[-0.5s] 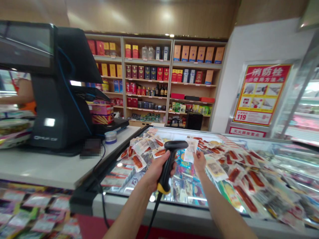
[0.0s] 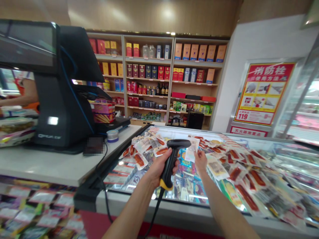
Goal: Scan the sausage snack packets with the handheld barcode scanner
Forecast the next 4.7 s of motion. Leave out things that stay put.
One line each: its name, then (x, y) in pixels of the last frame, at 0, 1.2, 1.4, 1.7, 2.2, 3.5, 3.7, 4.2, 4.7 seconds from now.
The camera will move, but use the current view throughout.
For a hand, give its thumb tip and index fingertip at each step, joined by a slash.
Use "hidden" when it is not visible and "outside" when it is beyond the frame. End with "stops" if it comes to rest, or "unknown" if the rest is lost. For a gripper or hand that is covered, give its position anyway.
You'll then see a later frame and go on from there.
black and yellow barcode scanner: (171, 161) (129, 162) (145, 159) (155, 162) (155, 170) (128, 165) (140, 164) (155, 164) (152, 169)
white-backed sausage packet: (192, 149) (150, 160) stops
white-backed sausage packet: (217, 169) (217, 169) (215, 167) (214, 165) (193, 148) (162, 158) stops
left hand: (171, 149)/(178, 156) (132, 154)/(135, 159) (148, 152)/(149, 158) (157, 153)/(159, 161) (157, 159)/(163, 166) (134, 155)/(136, 163) (144, 155)/(145, 161) (159, 155)/(160, 163) (156, 157)/(159, 166)
right hand: (195, 152)/(197, 155) (171, 150)/(172, 150) (207, 156)/(208, 154) (211, 159)/(214, 160) (198, 141)/(197, 143) (169, 146)/(168, 145) (186, 146)/(186, 144) (215, 152)/(222, 151) (206, 147)/(209, 141)

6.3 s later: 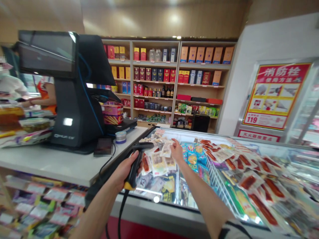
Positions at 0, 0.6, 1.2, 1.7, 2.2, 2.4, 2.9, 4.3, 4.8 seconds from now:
black and yellow barcode scanner: (136, 163) (161, 164) (161, 168) (148, 175) (142, 172) (134, 171) (137, 168) (145, 177) (152, 176)
white-backed sausage packet: hidden (224, 154) (219, 142) (183, 141) (175, 144) (172, 148) (178, 152) hidden hidden
left hand: (140, 153)/(143, 162) (163, 155)/(165, 161) (164, 157)/(167, 166) (151, 161)/(156, 170) (145, 159)/(151, 167) (138, 158)/(144, 166) (143, 158)/(146, 164) (149, 164)/(153, 173) (157, 162)/(162, 171)
right hand: (172, 146)/(171, 140) (223, 152)/(228, 155) (220, 150)/(219, 153) (187, 147)/(188, 151) (180, 149)/(180, 152) (178, 149)/(177, 152) (199, 150)/(199, 153) (190, 149)/(187, 151) (190, 147)/(188, 148)

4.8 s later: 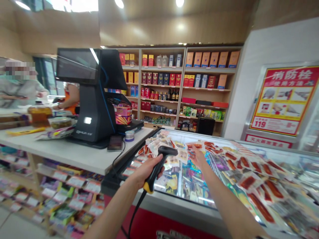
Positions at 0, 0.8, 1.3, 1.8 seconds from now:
black and yellow barcode scanner: (158, 166) (163, 163) (149, 156) (139, 160)
red sausage packet: (195, 146) (195, 145) (190, 146) (172, 148)
left hand: (162, 155)/(166, 163) (167, 151)/(170, 160) (154, 147)/(156, 155) (143, 151)/(145, 158)

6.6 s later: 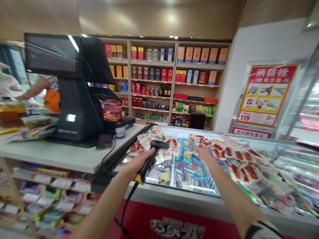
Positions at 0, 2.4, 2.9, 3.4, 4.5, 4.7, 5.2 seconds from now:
black and yellow barcode scanner: (150, 159) (155, 160) (160, 159) (158, 160) (161, 155) (161, 153) (148, 152)
red sausage packet: hidden hidden (194, 158) hidden (191, 141) (191, 141) (178, 144)
left hand: (154, 149)/(155, 159) (159, 151)/(161, 158) (164, 150)/(165, 159) (163, 150)/(164, 159) (166, 145)/(168, 154) (166, 144)/(167, 152) (152, 142)/(155, 148)

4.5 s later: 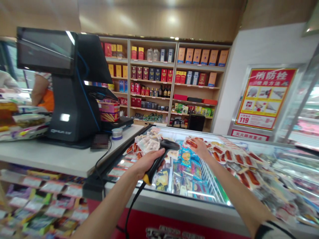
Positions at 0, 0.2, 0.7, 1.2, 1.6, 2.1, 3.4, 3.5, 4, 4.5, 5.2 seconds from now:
black and yellow barcode scanner: (159, 159) (159, 158) (145, 156) (152, 153) (158, 154) (155, 155) (158, 155) (156, 155) (152, 155) (158, 153) (155, 157)
red sausage packet: (191, 143) (191, 144) (177, 146) (167, 141) hidden hidden hidden hidden hidden hidden hidden
red sausage packet: hidden hidden hidden hidden hidden (194, 144) (190, 142) (189, 143) (175, 143) (178, 145) (178, 145)
left hand: (164, 149)/(166, 158) (164, 147)/(166, 156) (150, 145)/(153, 152) (156, 145)/(158, 152) (162, 145)/(162, 152) (160, 146)/(160, 153) (164, 146)/(165, 155) (161, 146)/(162, 154) (157, 147)/(158, 154) (164, 145)/(164, 152) (161, 147)/(162, 155)
right hand: (191, 146)/(190, 140) (191, 147)/(190, 141) (177, 145)/(178, 145) (173, 141)/(174, 138) (200, 142)/(202, 142) (196, 141)/(199, 145) (194, 148)/(191, 141) (193, 148)/(191, 142) (176, 146)/(176, 145) (198, 146)/(200, 146) (193, 155)/(195, 152)

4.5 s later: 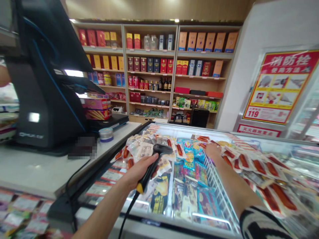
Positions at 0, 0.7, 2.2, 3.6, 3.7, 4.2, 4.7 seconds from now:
black and yellow barcode scanner: (152, 166) (144, 177) (142, 168) (152, 175) (153, 175) (155, 179) (152, 178)
red sausage packet: hidden (200, 160) (188, 147) hidden hidden hidden hidden
red sausage packet: hidden hidden hidden hidden (201, 158) (196, 151) (193, 148)
left hand: (159, 154)/(160, 163) (153, 162)/(155, 173) (149, 157)/(152, 165) (161, 162)/(161, 172) (162, 162)/(162, 173) (164, 166)/(166, 178) (162, 164)/(164, 174)
right hand: (204, 148)/(207, 148) (199, 160)/(200, 156) (188, 149)/(189, 145) unknown

